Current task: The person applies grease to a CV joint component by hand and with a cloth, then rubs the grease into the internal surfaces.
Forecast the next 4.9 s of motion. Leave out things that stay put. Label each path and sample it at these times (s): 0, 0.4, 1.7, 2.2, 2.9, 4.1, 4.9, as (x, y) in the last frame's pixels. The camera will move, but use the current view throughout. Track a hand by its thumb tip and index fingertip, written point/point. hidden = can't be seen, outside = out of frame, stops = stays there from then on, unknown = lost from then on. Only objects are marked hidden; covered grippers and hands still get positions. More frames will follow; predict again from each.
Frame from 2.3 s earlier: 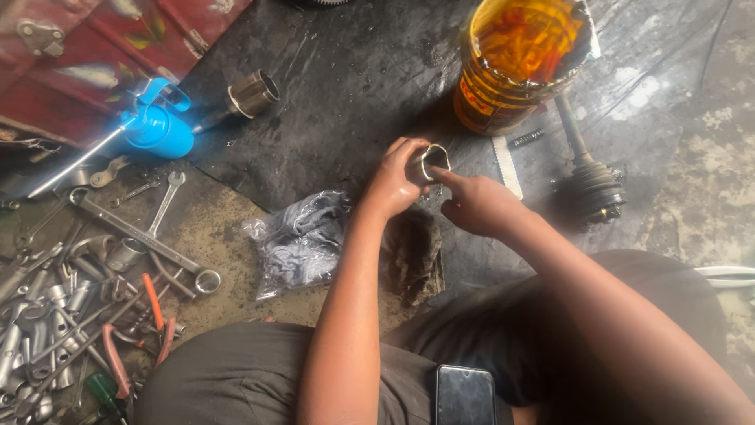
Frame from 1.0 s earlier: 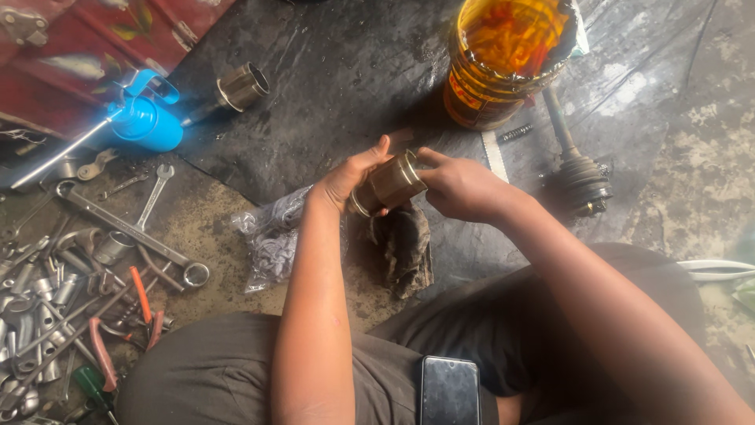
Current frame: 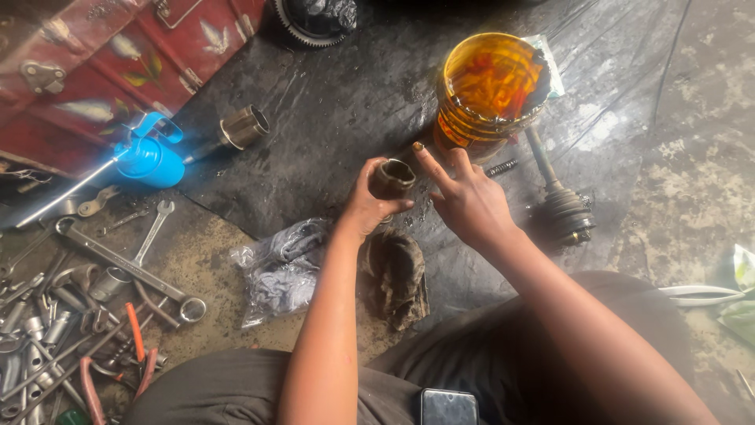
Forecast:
metal CV joint housing: (392, 179) (390, 180) (391, 182) (418, 199) (412, 187) (425, 195) hidden
yellow grease bucket: (490, 94) (490, 94) (490, 94) (490, 94) (490, 94) (508, 108) (506, 104)
left hand: (413, 203)/(392, 163) (406, 205)/(388, 163) (396, 210)/(386, 166) (409, 211)/(418, 180) (409, 208)/(405, 170) (478, 61)/(464, 72) (468, 77)/(454, 101)
right hand: (434, 199)/(420, 146) (445, 153)/(470, 97) (620, 72)/(563, 63) (593, 58)/(543, 67) (580, 123)/(541, 105) (584, 118)/(540, 116) (552, 146)/(520, 121)

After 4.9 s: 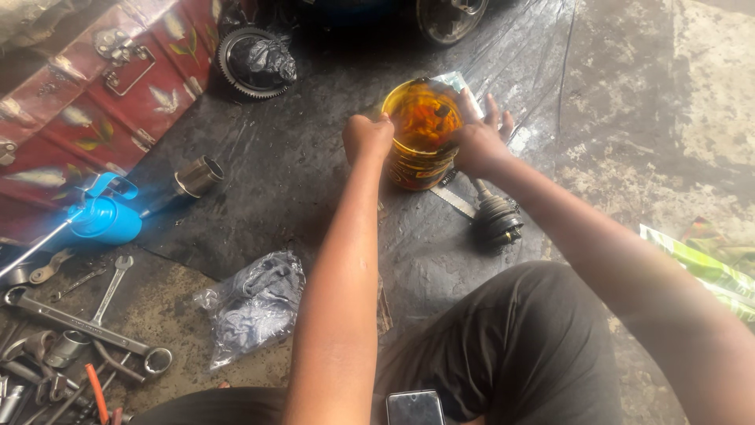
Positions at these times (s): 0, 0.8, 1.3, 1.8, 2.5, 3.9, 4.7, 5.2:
left hand: (386, 114)/(380, 135) (383, 115)/(376, 134) (384, 115)/(376, 131) (381, 113)/(367, 126) (374, 116)/(376, 112) (380, 118)/(376, 115) (341, 132)/(349, 133) (380, 233)/(360, 201)
right hand: (466, 162)/(438, 145) (491, 99)/(436, 90) (492, 139)/(436, 117) (513, 158)/(451, 131) (489, 156)/(450, 129) (445, 165)/(417, 135) (499, 196)/(460, 183) (414, 193)/(405, 178)

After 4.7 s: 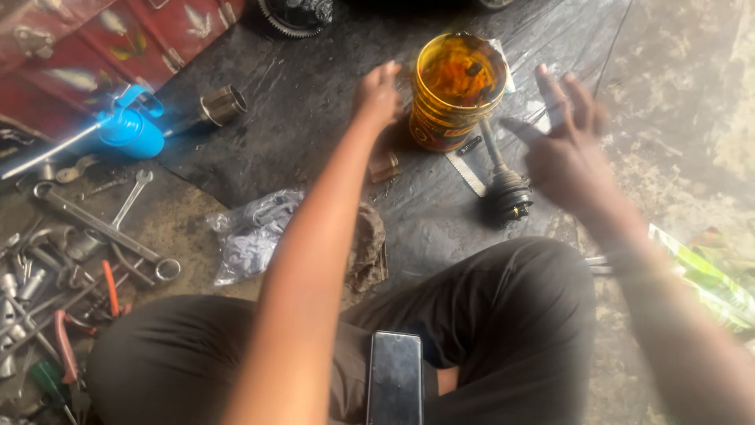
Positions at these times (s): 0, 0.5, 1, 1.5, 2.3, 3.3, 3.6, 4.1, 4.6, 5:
metal CV joint housing: (383, 166) (402, 156) (378, 144) (388, 145) (380, 150) (372, 134) (363, 149) (356, 152) stops
dirty brown rag: (367, 248) (367, 248) (367, 248) (367, 248) (367, 248) (367, 248) (367, 248) (367, 248) (410, 178) (383, 169)
left hand: (392, 65)/(399, 70) (410, 177)/(396, 143) (392, 149)/(380, 119) (385, 149)/(395, 118) (372, 159)/(384, 131) (371, 147)/(372, 110) (361, 161)/(363, 129) (387, 201)/(366, 182) (412, 161)/(408, 150) (380, 145)/(388, 159)
right hand: (539, 148)/(502, 129) (452, 140)/(446, 124) (441, 150)/(417, 124) (422, 148)/(394, 141) (419, 159)/(388, 154) (443, 139)/(439, 117) (458, 129)/(482, 77) (419, 165)/(422, 146) (434, 142)/(400, 137) (374, 170)/(381, 147)

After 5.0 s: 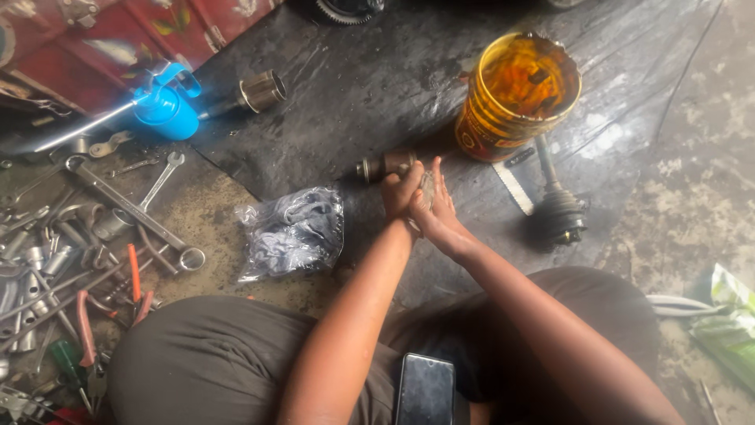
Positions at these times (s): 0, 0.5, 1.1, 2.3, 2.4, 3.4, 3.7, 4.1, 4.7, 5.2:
metal CV joint housing: (390, 165) (390, 165) (390, 165) (401, 168) (403, 169) (417, 171) (412, 178) (429, 176) (427, 175) (386, 149)
dirty brown rag: (422, 192) (346, 144) (430, 222) (407, 254) (404, 245) (420, 205) (418, 211) (437, 209) (452, 192) (431, 180)
left hand: (417, 163)/(423, 178) (316, 106)/(346, 116) (432, 206)/(424, 207) (402, 188)/(394, 152) (402, 188)/(391, 153) (407, 192)/(408, 167) (406, 192)/(411, 160) (427, 199)/(429, 168) (415, 181)/(430, 148) (387, 162)/(385, 125)
right hand: (413, 194)/(418, 166) (387, 225)/(365, 194) (488, 142)/(445, 133) (415, 261)/(419, 241) (424, 238)/(426, 220) (433, 202)/(415, 170) (432, 197)/(415, 162) (454, 187)/(446, 167) (491, 182)/(489, 176) (465, 173)/(459, 142)

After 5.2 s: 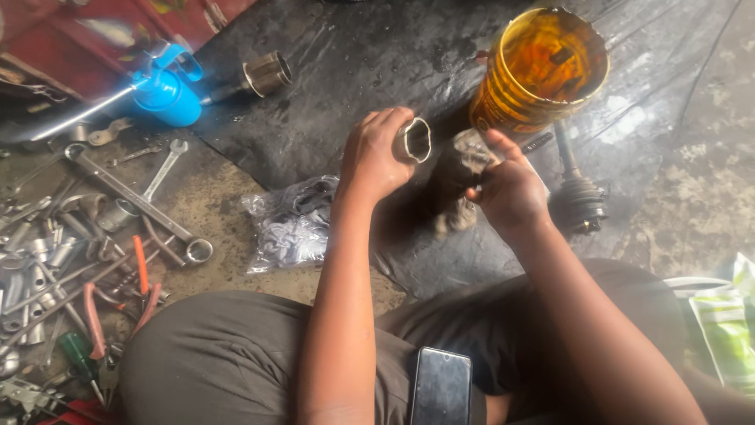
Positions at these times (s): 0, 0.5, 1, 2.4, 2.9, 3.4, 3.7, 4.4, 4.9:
metal CV joint housing: (413, 141) (429, 154) (445, 157) (456, 167) (473, 179) (447, 168) (412, 138) (424, 147) (429, 162)
dirty brown rag: (460, 175) (470, 158) (458, 177) (444, 199) (466, 200) (466, 173) (474, 169) (475, 161) (438, 172)
left hand: (412, 154)/(412, 114) (419, 157)/(434, 125) (434, 170)/(448, 131) (436, 172)/(462, 136) (452, 179)/(483, 153) (439, 176)/(456, 139) (399, 146)/(409, 109) (410, 150)/(424, 113) (426, 159)/(437, 129)
right hand: (495, 167)/(489, 133) (499, 164)/(499, 122) (449, 170)/(458, 129) (453, 174)/(444, 159) (454, 176)/(448, 176) (452, 182)/(437, 171) (472, 174)/(488, 148) (512, 144)/(523, 108) (460, 178)/(448, 120)

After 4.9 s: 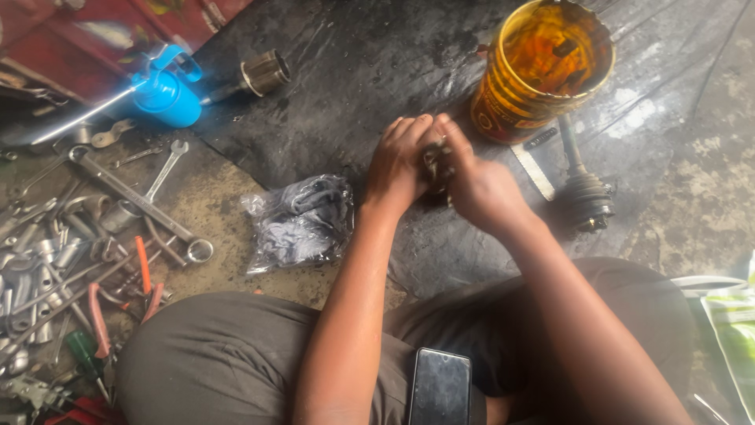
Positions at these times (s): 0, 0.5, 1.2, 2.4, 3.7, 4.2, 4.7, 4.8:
metal CV joint housing: (432, 162) (444, 166) (449, 164) (435, 148) (480, 165) (497, 173) (453, 164) (431, 165)
dirty brown rag: (441, 171) (446, 184) (452, 180) (457, 177) (477, 201) (514, 177) (467, 179) (454, 172)
left hand: (429, 158)/(439, 127) (420, 157)/(446, 138) (428, 161)/(446, 140) (439, 147)/(440, 115) (479, 160)/(481, 126) (475, 180)/(517, 142) (433, 179)/(451, 140) (414, 179)/(430, 144)
right hand: (464, 176)/(450, 118) (452, 190)/(462, 119) (450, 186)/(445, 130) (490, 144)/(495, 99) (496, 150)/(489, 127) (520, 137)/(521, 112) (497, 127)/(478, 132) (497, 132)/(488, 127)

